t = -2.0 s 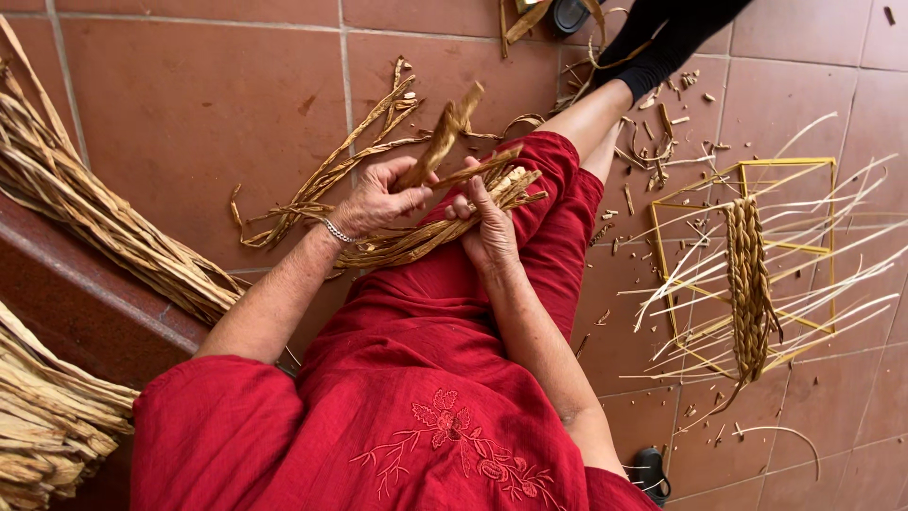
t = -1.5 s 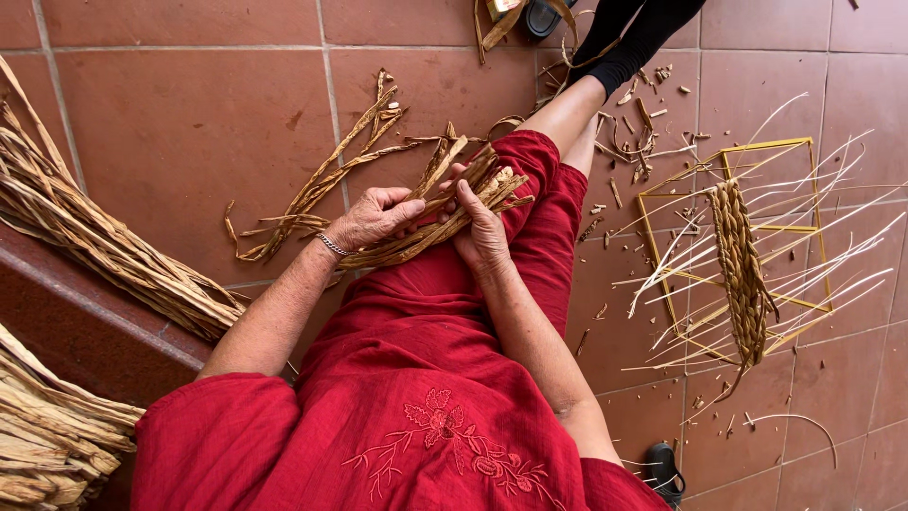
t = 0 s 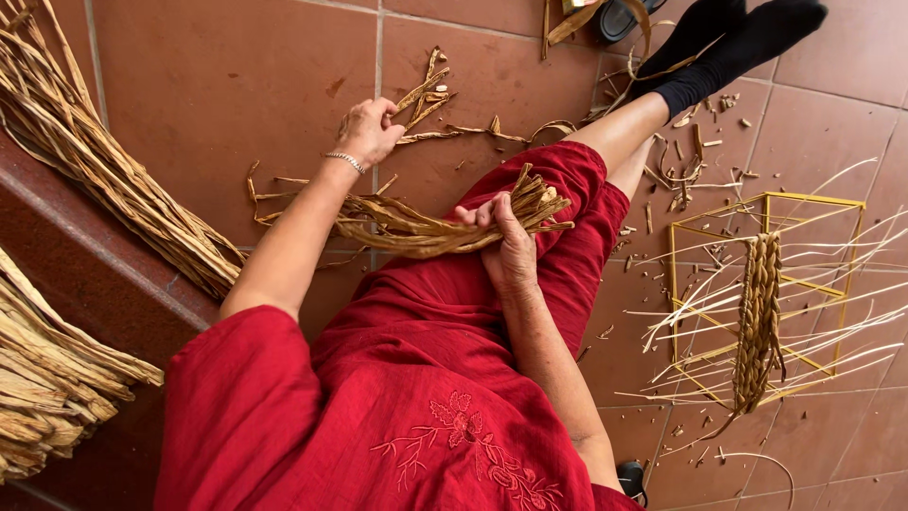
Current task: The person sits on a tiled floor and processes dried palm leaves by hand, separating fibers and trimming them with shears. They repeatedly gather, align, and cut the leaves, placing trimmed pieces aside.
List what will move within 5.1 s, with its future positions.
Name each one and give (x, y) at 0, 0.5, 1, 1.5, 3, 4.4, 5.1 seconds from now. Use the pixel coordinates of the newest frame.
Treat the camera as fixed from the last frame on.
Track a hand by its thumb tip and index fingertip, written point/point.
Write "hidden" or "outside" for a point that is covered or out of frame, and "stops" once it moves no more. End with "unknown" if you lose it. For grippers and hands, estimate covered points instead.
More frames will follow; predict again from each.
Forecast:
small bundle of dried palm leaves: (443, 233) (453, 240) (447, 230) (458, 221) (715, 178) (765, 324) (592, 245)
few loose dried leaf strands: (372, 139) (360, 166) (381, 158) (415, 199) hidden hidden hidden
short dried leaf scrap: (461, 132) (461, 132) (461, 132) (461, 132) (461, 132) (466, 30) outside
left hand: (409, 130)/(402, 112) (407, 145)/(397, 114) (426, 138)/(429, 135) (442, 192)/(448, 195) (431, 200)/(438, 171) (464, 65)/(455, 63) (527, 285)/(543, 285)
right hand: (506, 198)/(494, 203) (504, 198)/(492, 200) (498, 183)/(481, 175) (497, 184)/(497, 176) (885, 298)/(882, 228) outside (663, 211)/(647, 193)

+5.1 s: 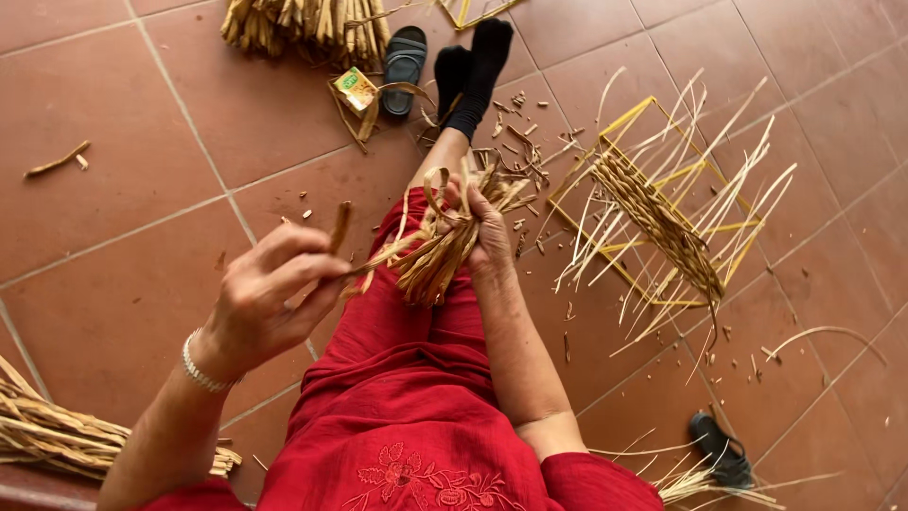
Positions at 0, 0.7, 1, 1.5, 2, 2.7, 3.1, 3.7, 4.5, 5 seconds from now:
small bundle of dried palm leaves: (451, 241) (506, 244) (510, 253) (507, 235) (501, 249) (515, 255) (531, 262) (443, 245) (436, 266) (299, 227)
thin dried leaf strip: (362, 267) (252, 284) (250, 232) hidden hidden hidden hidden hidden hidden hidden
left hand: (336, 277)/(332, 266) (234, 291)/(229, 281) (268, 246)/(265, 237) (454, 242)/(460, 207) (467, 238)/(473, 224) (472, 306)/(480, 217) (463, 277)/(465, 251) (344, 237)/(340, 221) (455, 271)/(453, 256) (357, 234)/(362, 211)
right hand: (474, 185)/(458, 182) (539, 209)/(532, 204) (529, 222)/(516, 221) (497, 216)/(494, 206) (493, 235)/(502, 213) (501, 249)/(485, 247) (622, 248)/(587, 259) (530, 224)/(521, 225) (438, 249)/(471, 223) (328, 307)/(340, 241)

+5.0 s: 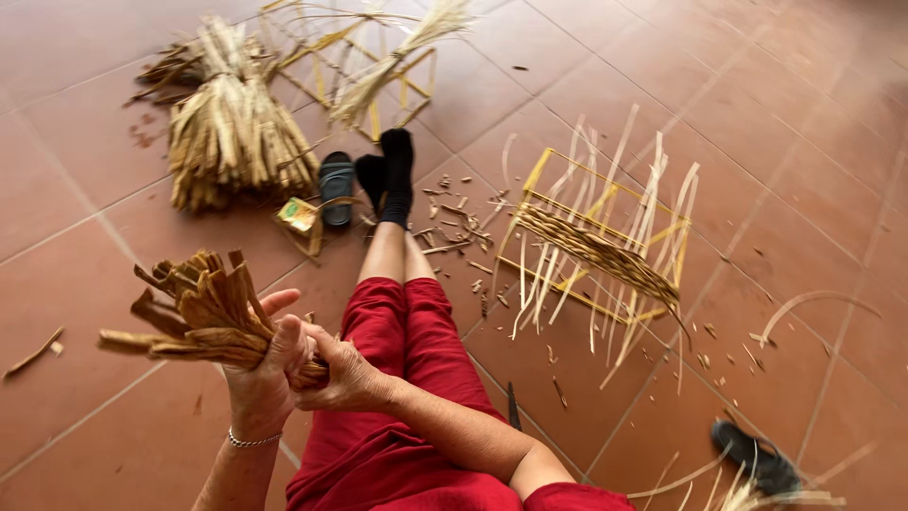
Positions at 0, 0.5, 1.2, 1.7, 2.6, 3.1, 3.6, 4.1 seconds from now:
small bundle of dried palm leaves: (238, 332) outside outside outside outside hidden hidden hidden
left hand: (288, 323)/(292, 302) (6, 399)/(27, 368) unknown
right hand: (285, 403)/(286, 336) (245, 397)/(255, 381) (294, 362)/(293, 347) (301, 354)/(301, 345) (303, 359)/(302, 351) (307, 357)/(306, 349) (306, 360)/(306, 352) (291, 388)/(295, 379)

